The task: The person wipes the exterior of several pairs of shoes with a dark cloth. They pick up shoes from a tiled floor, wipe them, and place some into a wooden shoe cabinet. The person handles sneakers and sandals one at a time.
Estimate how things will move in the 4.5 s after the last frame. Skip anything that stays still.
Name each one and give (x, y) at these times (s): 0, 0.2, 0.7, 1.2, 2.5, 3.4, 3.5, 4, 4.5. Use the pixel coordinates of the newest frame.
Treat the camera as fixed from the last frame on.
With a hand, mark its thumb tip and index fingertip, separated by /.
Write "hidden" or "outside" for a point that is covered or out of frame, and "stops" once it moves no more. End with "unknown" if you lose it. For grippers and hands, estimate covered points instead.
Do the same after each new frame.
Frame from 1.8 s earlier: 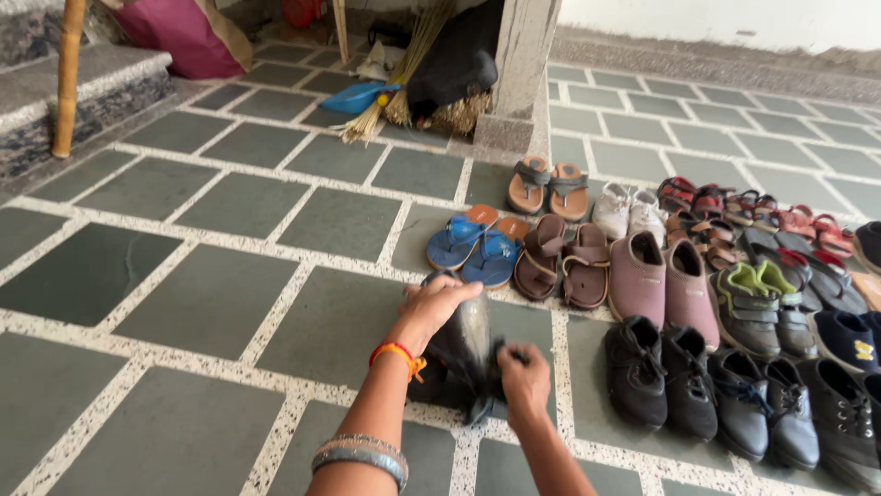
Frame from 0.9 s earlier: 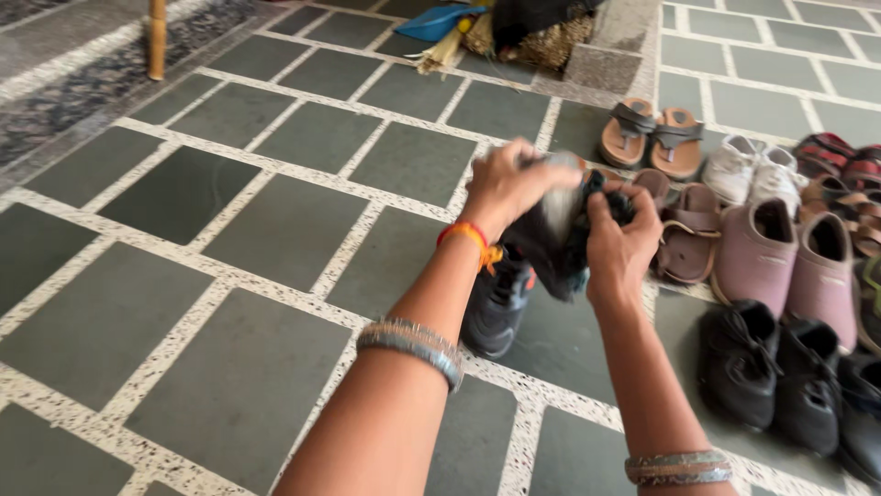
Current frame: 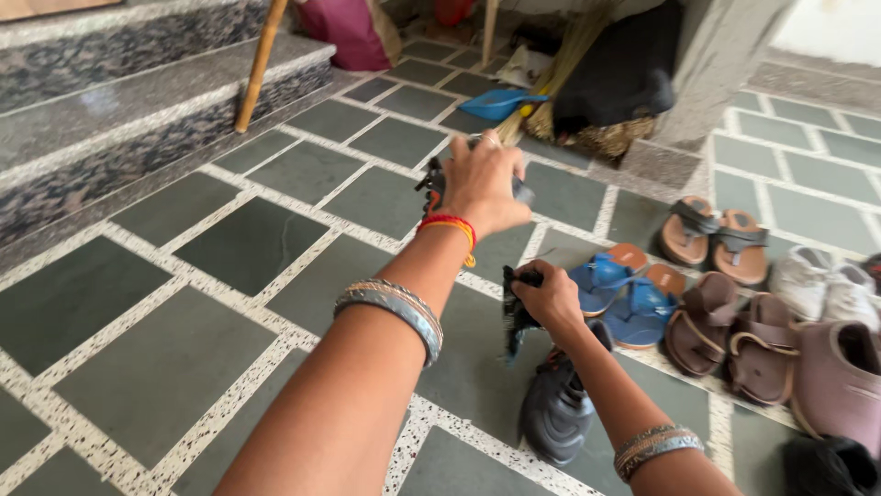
dark grey sneaker with orange logo: (447, 186) (448, 229) (465, 212) outside hidden hidden hidden hidden hidden
dark cloth: (516, 309) (534, 333) (566, 367) (566, 367) hidden hidden hidden hidden hidden
left hand: (518, 209)/(517, 181) (511, 254)/(527, 196) (502, 258)/(587, 153) outside unknown
right hand: (515, 285)/(521, 274) (525, 312)/(532, 293) (546, 265)/(533, 181) outside unknown

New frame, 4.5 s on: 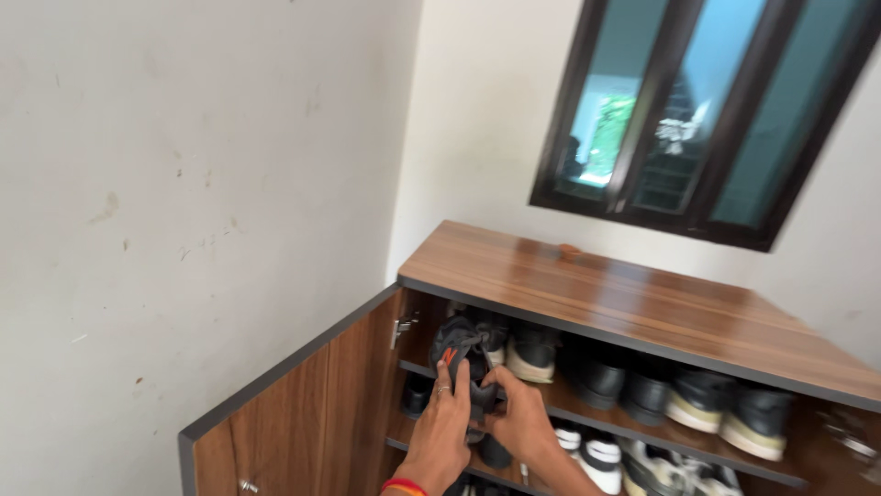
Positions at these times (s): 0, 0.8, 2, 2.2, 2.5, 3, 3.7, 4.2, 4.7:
dark grey sneaker with orange logo: (464, 365) (448, 322) (445, 326) (448, 322) (448, 317) (447, 324) (439, 317) (449, 332) (449, 332)
black sneaker with white sole: (531, 353) (531, 353) (542, 348) stops
left hand: (454, 439)/(459, 356) (438, 368)/(429, 318) (455, 359)/(440, 340) (452, 362)/(443, 337) (464, 347)/(458, 324) (442, 361)/(449, 336) (455, 352)/(454, 316) (492, 354)/(491, 332) (543, 409)/(548, 397)
right hand: (483, 415)/(484, 383) (454, 348)/(456, 335) (474, 346)/(491, 311) (481, 348)/(495, 311) (481, 340)/(497, 298) (479, 344)/(495, 305) (482, 347)/(488, 303) (495, 356)/(493, 332) (565, 413)/(556, 394)

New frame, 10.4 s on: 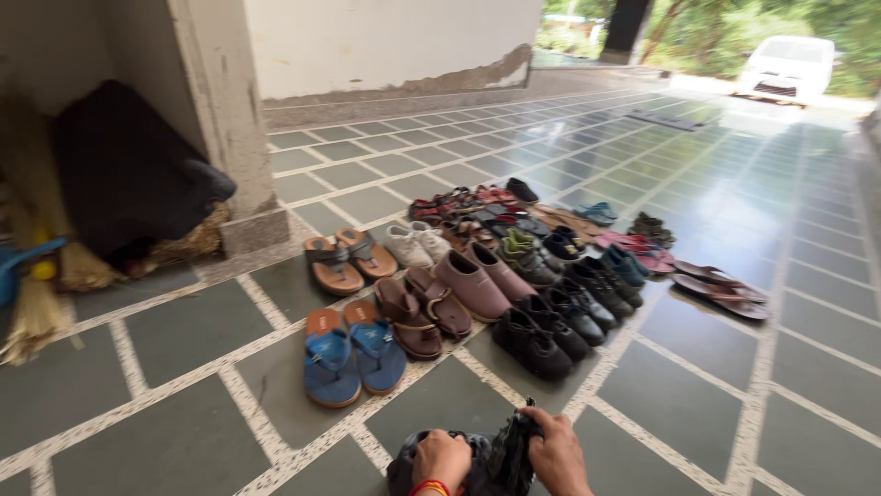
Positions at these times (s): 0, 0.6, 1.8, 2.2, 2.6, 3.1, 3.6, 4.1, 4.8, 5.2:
dark grey sneaker with orange logo: (461, 466) (451, 483) (465, 472) (466, 476) (464, 479) (466, 481) (465, 482) (470, 481) stops
dark cloth: (512, 452) (494, 458) (472, 491) (501, 476) (489, 491) outside outside outside outside outside
left hand: (459, 437)/(447, 446) (451, 456)/(436, 461) (455, 448)/(441, 456) (455, 453)/(442, 458) (454, 464)/(445, 468) (452, 466)/(447, 468) (455, 462)/(448, 468) (463, 457)/(455, 463) (465, 457)/(463, 472) (464, 456)/(464, 474)
right hand: (535, 437)/(525, 409) (503, 468)/(493, 441) outside/(471, 473) (496, 476)/(502, 453) (494, 482)/(496, 458) outside/(489, 471) outside/(474, 487) outside/(477, 486) outside/(489, 477) outside/(480, 487)

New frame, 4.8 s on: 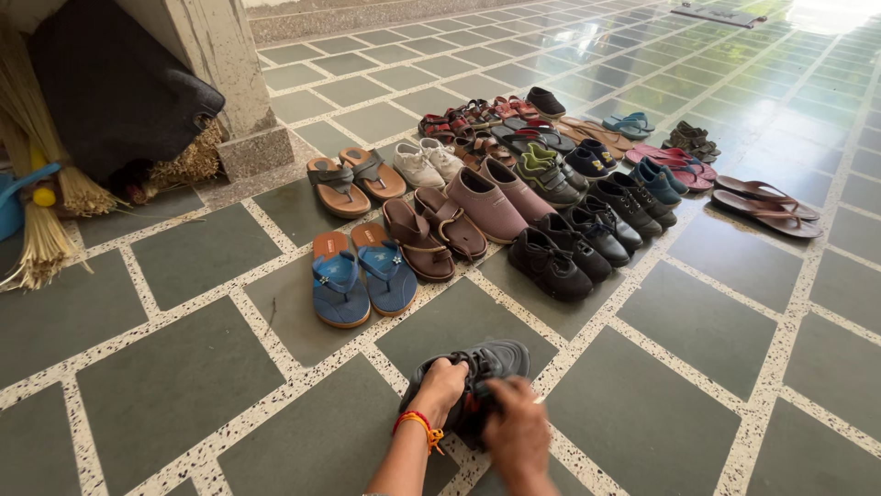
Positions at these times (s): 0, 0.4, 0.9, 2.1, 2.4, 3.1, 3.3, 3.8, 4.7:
dark grey sneaker with orange logo: (471, 382) (472, 381) (470, 383) (485, 402) (488, 403) (491, 399) (490, 397) (488, 397) (494, 409)
dark cloth: (485, 404) (476, 405) (489, 408) (551, 390) (546, 382) (551, 391) (540, 404) (549, 409) (546, 395)
left hand: (465, 363)/(465, 377) (465, 362)/(465, 378) (462, 367)/(460, 377) (482, 381)/(472, 376) (480, 383)/(471, 378) (481, 381)/(472, 380) (485, 379)/(475, 376) (481, 380)/(471, 377) (489, 392)/(483, 390)
right hand: (495, 408)/(488, 380) (476, 414)/(480, 388) (491, 415)/(491, 389) (519, 411)/(508, 385) (563, 395)/(553, 368) (534, 421)/(521, 387) (535, 424)/(514, 394) (533, 427)/(513, 389) (569, 408)/(550, 382)

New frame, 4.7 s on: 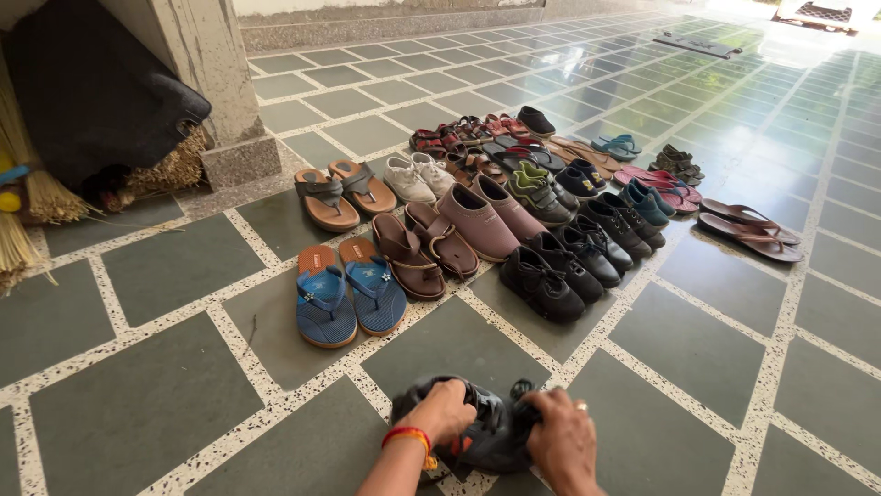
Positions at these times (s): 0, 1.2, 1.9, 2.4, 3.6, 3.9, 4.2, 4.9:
dark grey sneaker with orange logo: (471, 424) (469, 413) (467, 414) (466, 414) (468, 406) stops
dark cloth: (523, 411) (497, 392) (488, 370) (487, 381) (496, 427) (496, 420) (502, 432) (511, 426)
left hand: (466, 407)/(461, 405) (476, 389)/(465, 381) (468, 388)/(464, 379) (465, 390)/(464, 381) (466, 381)/(461, 376) stops
right hand: (545, 425)/(526, 398) (498, 412)/(496, 383) (495, 390)/(485, 364) (499, 399)/(488, 376) (508, 445)/(497, 421) (504, 438)/(494, 416) (496, 442)/(503, 427) (504, 429)/(511, 416)

